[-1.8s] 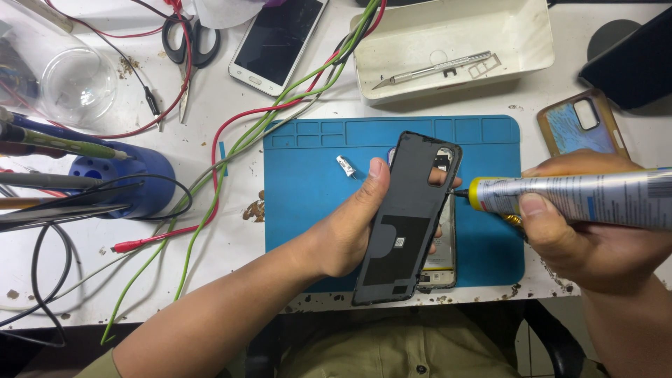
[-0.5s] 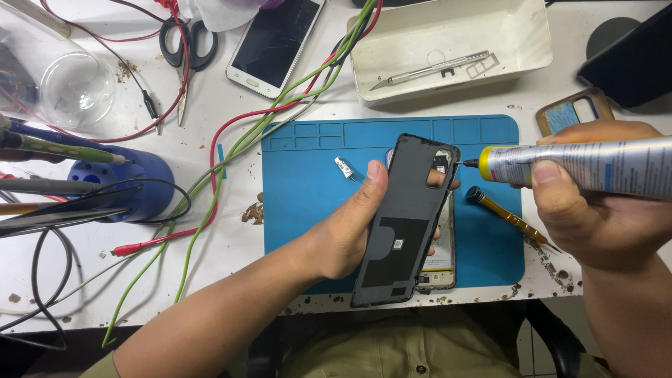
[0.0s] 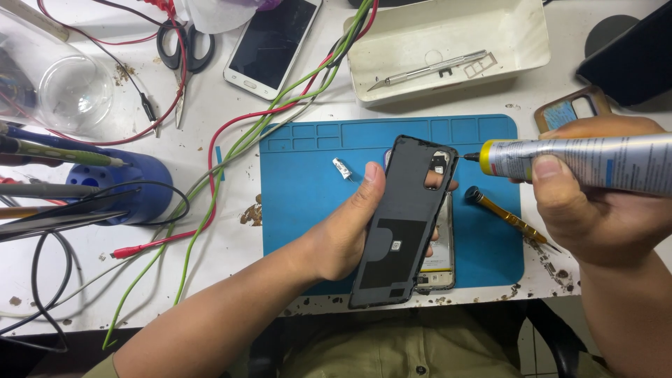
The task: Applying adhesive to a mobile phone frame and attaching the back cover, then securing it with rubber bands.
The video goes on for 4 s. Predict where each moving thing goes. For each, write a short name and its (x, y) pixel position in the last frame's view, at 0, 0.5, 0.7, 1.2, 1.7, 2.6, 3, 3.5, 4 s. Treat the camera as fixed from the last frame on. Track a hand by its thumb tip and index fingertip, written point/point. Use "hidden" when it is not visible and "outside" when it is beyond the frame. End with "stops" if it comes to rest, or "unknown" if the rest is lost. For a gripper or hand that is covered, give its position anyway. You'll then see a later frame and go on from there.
purple-teal phone back cover: (402, 223) (403, 223) (404, 223) (404, 224) (404, 224) (405, 222) (405, 223) (405, 224) (380, 204)
yellow T-7000 glue tube: (583, 163) (582, 161) (580, 163) (577, 163) (583, 165) (585, 171) (588, 170) (585, 178) outside
left hand: (367, 161)/(447, 182) (370, 162)/(449, 185) (370, 162)/(448, 187) (372, 163)/(450, 188) (370, 162)/(449, 186) (370, 161)/(454, 186) (369, 163)/(451, 187) (369, 163)/(451, 187) (322, 137)/(426, 144)
right hand: (542, 154)/(563, 152) (540, 153)/(567, 147) (537, 154)/(564, 148) (534, 155)/(560, 147) (539, 155)/(569, 148) (546, 164)/(570, 152) (556, 163)/(580, 149) (539, 176)/(556, 163) outside

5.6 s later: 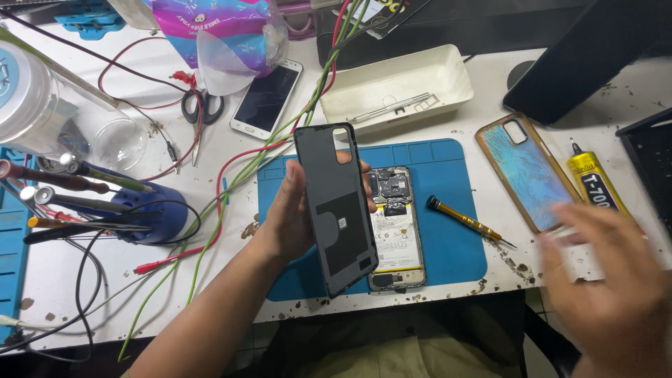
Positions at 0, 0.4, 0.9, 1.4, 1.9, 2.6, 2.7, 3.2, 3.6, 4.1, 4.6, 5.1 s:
purple-teal phone back cover: (336, 208) (378, 230) (416, 196) (395, 227) (392, 225) (393, 227) (392, 226) (392, 226) (391, 225) (392, 227) (389, 225) (377, 219)
left hand: (293, 165)/(363, 167) (377, 248)/(386, 193) (369, 208)/(371, 187) (364, 229)/(365, 214) (365, 227)/(364, 209) (368, 227)/(364, 208) (369, 228)/(364, 208) (369, 229)/(364, 209) (367, 227)/(369, 205) (371, 233)/(370, 206) (363, 239)/(369, 206) (382, 270)/(371, 253)
right hand: (558, 240)/(563, 212) (399, 324)/(421, 294) (452, 232)/(454, 214) (431, 238)/(431, 219) (421, 232)/(419, 209) (421, 234)/(420, 202) (421, 234)/(418, 199) (421, 233)/(415, 199) (415, 232)/(408, 200) (388, 225)/(384, 175) (387, 223)/(381, 173) (390, 224)/(370, 172)

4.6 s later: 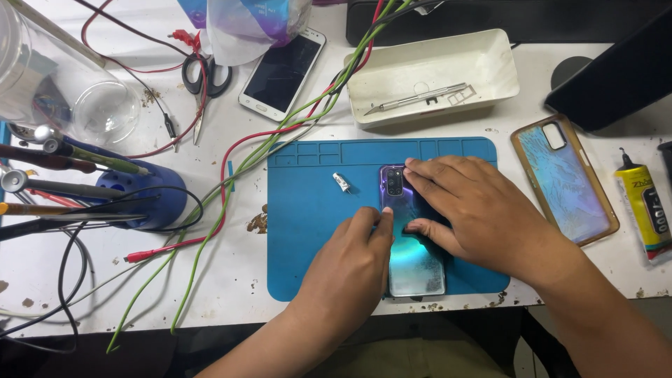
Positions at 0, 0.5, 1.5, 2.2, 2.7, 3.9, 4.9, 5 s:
purple-teal phone back cover: (412, 231) (400, 224) (394, 221) (394, 221) (400, 225) (416, 225) (417, 231) (417, 231)
left hand: (381, 243)/(390, 208) (407, 285)/(392, 263) (393, 281)/(397, 259) (397, 280)/(398, 266) (400, 268)/(400, 258) (414, 284)/(402, 263) (410, 273)/(400, 243) (409, 271)/(398, 244)
right hand: (408, 229)/(407, 173) (411, 229)/(394, 170) (388, 216)/(382, 173) (383, 213)/(381, 171) (411, 206)/(416, 173) (427, 277)/(431, 217) (432, 285)/(429, 221) (432, 280)/(429, 218)

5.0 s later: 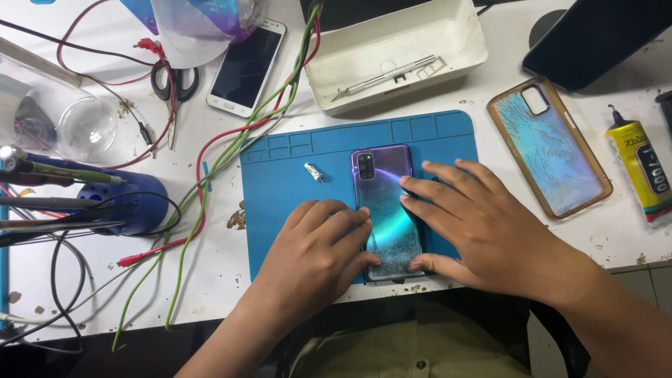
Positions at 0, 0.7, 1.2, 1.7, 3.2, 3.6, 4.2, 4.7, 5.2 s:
purple-teal phone back cover: (388, 213) (389, 213) (389, 215) (388, 212) (387, 219) (391, 221) (431, 246) (453, 264) (472, 265)
smartphone under repair: (388, 215) (388, 215) (388, 215) (388, 215) (388, 216) (393, 215) (440, 234) (448, 249) (461, 248)
left hand: (381, 254)/(369, 228) (382, 261)/(352, 188) (383, 258)/(366, 193) (388, 286)/(376, 255) (391, 297)/(360, 249) (387, 292)/(363, 252) (417, 356)/(406, 350) (445, 345)/(396, 369) (454, 358)/outside
right hand: (409, 262)/(401, 199) (404, 253)/(398, 160) (397, 240)/(385, 186) (410, 286)/(405, 248) (422, 291)/(428, 237) (432, 280)/(437, 224) (441, 281)/(424, 242) (441, 285)/(425, 263) (445, 299)/(423, 266)

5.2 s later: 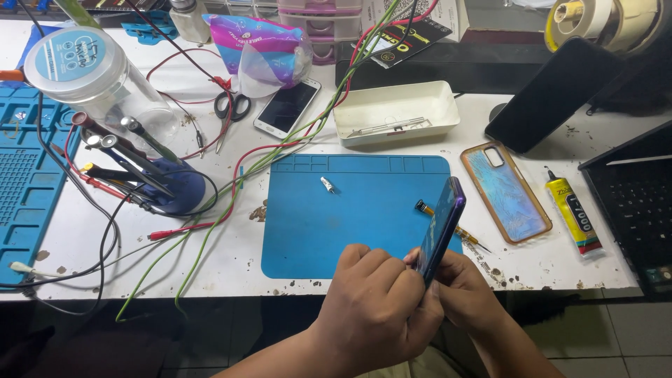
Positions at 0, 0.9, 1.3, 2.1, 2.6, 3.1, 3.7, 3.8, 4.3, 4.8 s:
smartphone under repair: (438, 237) (439, 250) (440, 250) (436, 250) (443, 248) (495, 280) (513, 289) (513, 290) (522, 292) (423, 262)
left hand: (430, 280)/(400, 308) (445, 295)/(417, 317) (446, 294)/(419, 316) (466, 307)/(420, 302) (452, 304)/(438, 271) (456, 303)/(453, 290) (473, 324)/(470, 315) (471, 325)/(468, 315) (467, 325)/(464, 318) (410, 275)/(403, 270)
right hand: (425, 282)/(408, 261) (421, 282)/(398, 248) (420, 277)/(399, 250) (414, 280)/(398, 251) (428, 273)/(410, 247) (478, 285)/(482, 280) (484, 302)/(492, 302) (486, 302)/(491, 303) (515, 312)/(499, 302) (439, 281)/(432, 265)

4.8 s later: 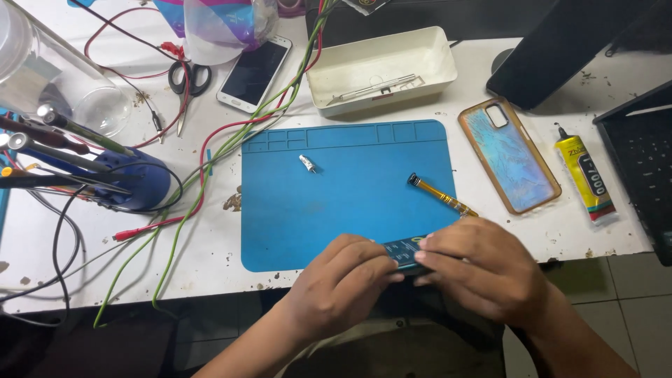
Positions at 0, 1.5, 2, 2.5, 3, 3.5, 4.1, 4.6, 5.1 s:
smartphone under repair: (414, 255) (393, 248) (388, 252) (390, 250) (411, 250) (409, 252) (400, 254) (405, 248) (407, 244)
left hand: (398, 275)/(391, 269) (386, 277)/(379, 260) (382, 273)/(378, 264) (384, 273)/(377, 261) (388, 275)/(378, 263) (389, 279)/(378, 270) (353, 263)/(361, 260) (389, 267)/(381, 251) (392, 258)/(385, 250)
right hand: (434, 274)/(424, 257) (399, 271)/(401, 254) (398, 281)/(394, 253) (398, 286)/(399, 246) (451, 275)/(456, 247) (451, 281)/(458, 253) (450, 279)/(456, 248) (447, 265)/(454, 233) (436, 253)/(442, 235)

